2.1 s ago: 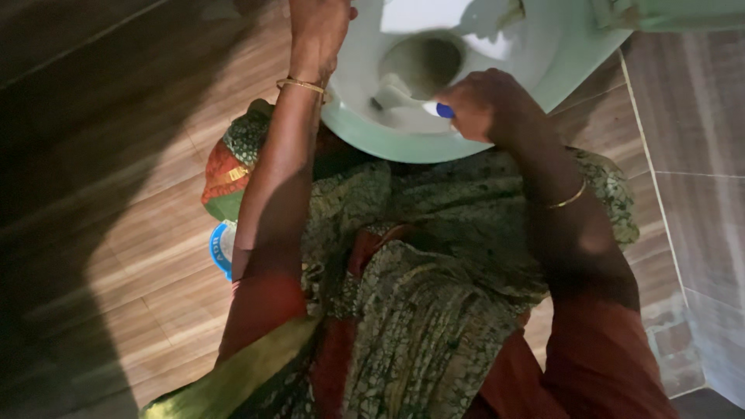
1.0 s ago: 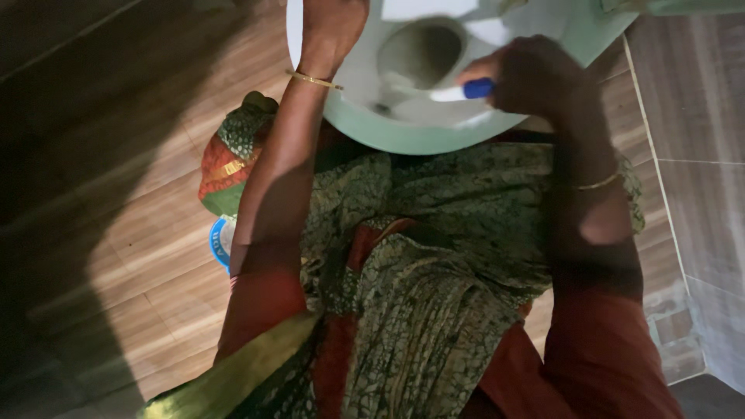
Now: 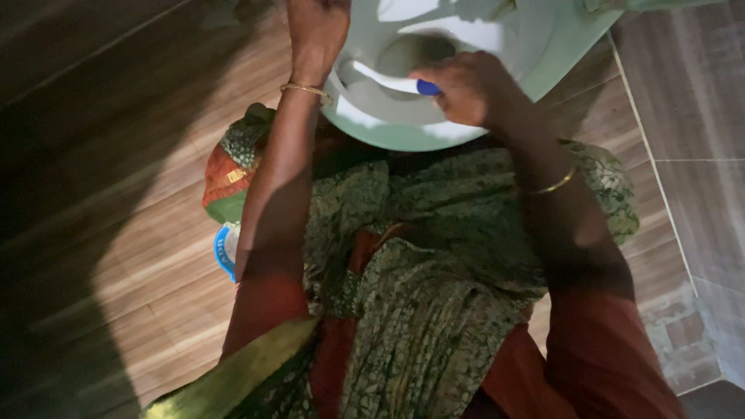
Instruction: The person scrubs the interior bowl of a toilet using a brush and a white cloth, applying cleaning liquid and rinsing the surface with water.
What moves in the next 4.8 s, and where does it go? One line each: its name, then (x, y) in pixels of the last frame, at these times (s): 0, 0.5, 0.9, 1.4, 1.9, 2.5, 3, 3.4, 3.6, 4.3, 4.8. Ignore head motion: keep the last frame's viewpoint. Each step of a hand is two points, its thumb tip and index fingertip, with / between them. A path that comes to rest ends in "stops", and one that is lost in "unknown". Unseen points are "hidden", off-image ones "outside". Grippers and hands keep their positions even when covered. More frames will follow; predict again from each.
white toilet brush with blue handle: (402, 84) outside outside outside outside outside (455, 32) (401, 28) (397, 33) (398, 81) (426, 19)
right hand: (443, 89)/(414, 78) outside outside outside outside (438, 12)/outside (470, 41)/(469, 11) (418, 51)/(416, 17) (418, 57)/(413, 22) (420, 81)/(409, 65) (435, 39)/(440, 22)

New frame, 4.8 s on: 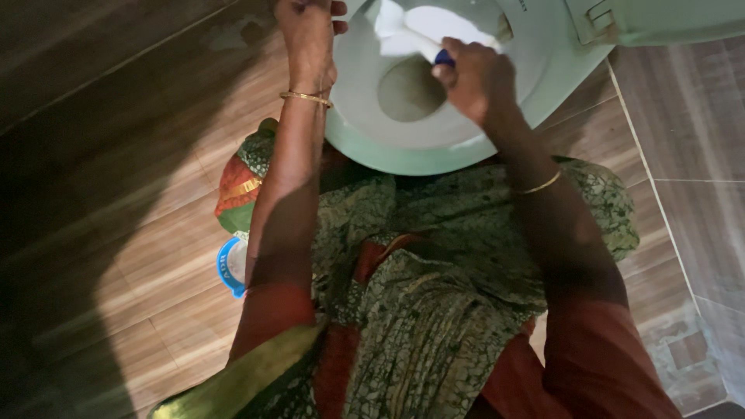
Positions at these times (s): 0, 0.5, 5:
white toilet brush with blue handle: (428, 48) (411, 76) (451, 97)
left hand: outside outside/(344, 5) (418, 109)/(435, 99)
right hand: (437, 66)/(442, 50) (436, 96)/(430, 75) unknown

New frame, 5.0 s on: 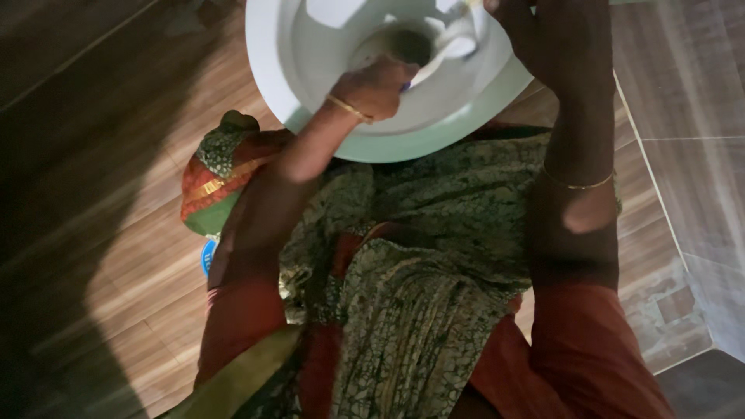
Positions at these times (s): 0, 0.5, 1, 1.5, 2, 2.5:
white toilet brush with blue handle: (424, 72) (424, 73) (422, 74) (416, 75) (387, 83) (402, 65)
left hand: (390, 87)/(408, 75) (383, 91)/(403, 78) (387, 89)/(399, 82) (390, 93)/(398, 83) (377, 86)/(374, 75) (413, 25)/(409, 16)

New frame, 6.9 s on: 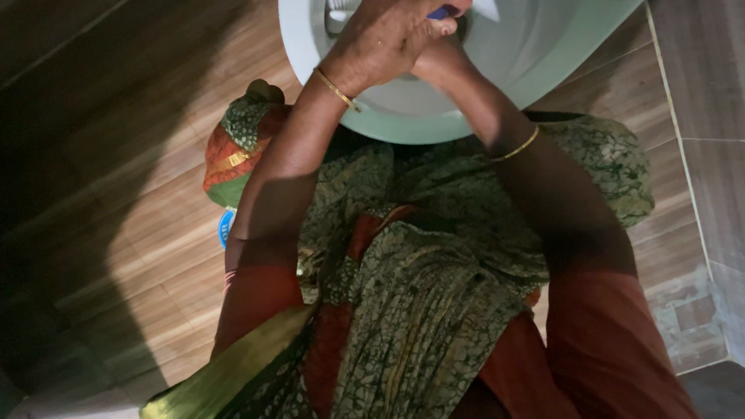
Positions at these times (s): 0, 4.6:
left hand: (444, 22)/(454, 5) outside

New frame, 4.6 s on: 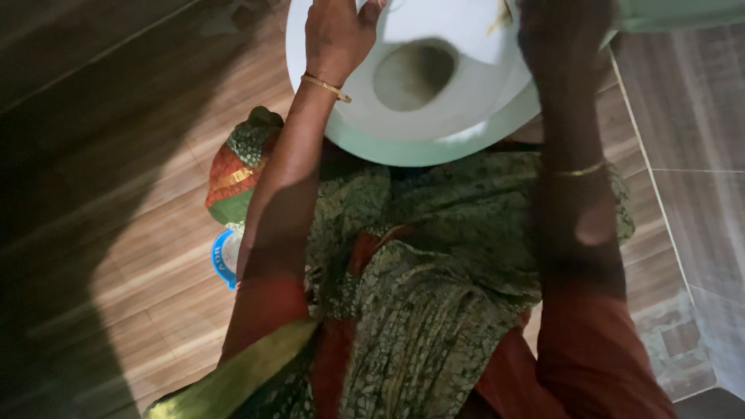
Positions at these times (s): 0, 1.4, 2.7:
left hand: (376, 2)/outside outside outside

